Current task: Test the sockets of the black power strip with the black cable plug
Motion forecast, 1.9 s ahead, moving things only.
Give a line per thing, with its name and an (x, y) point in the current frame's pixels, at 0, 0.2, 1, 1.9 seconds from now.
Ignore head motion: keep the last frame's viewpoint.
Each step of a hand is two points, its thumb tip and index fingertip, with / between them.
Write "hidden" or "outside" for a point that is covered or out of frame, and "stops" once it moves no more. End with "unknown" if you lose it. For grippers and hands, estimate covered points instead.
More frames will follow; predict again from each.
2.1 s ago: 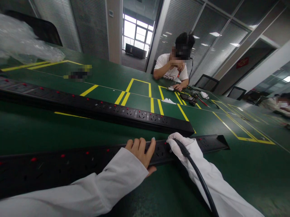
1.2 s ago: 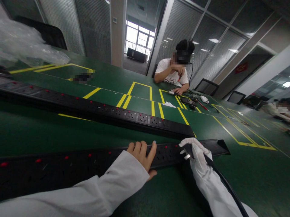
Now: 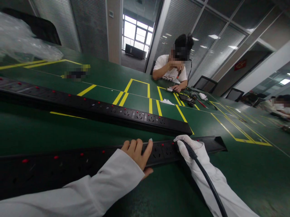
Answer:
left hand: (148, 167)/(150, 140) (148, 168)/(150, 139) (148, 166)/(150, 140) (170, 165)/(171, 139)

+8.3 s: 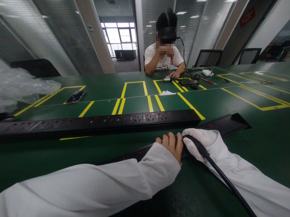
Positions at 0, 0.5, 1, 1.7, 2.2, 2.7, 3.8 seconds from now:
left hand: (180, 162)/(179, 134) (179, 161)/(179, 134) (177, 153)/(179, 134) stops
right hand: (191, 135)/(189, 130) (184, 138)/(183, 133) (183, 138)/(185, 133) (185, 139)/(185, 133) stops

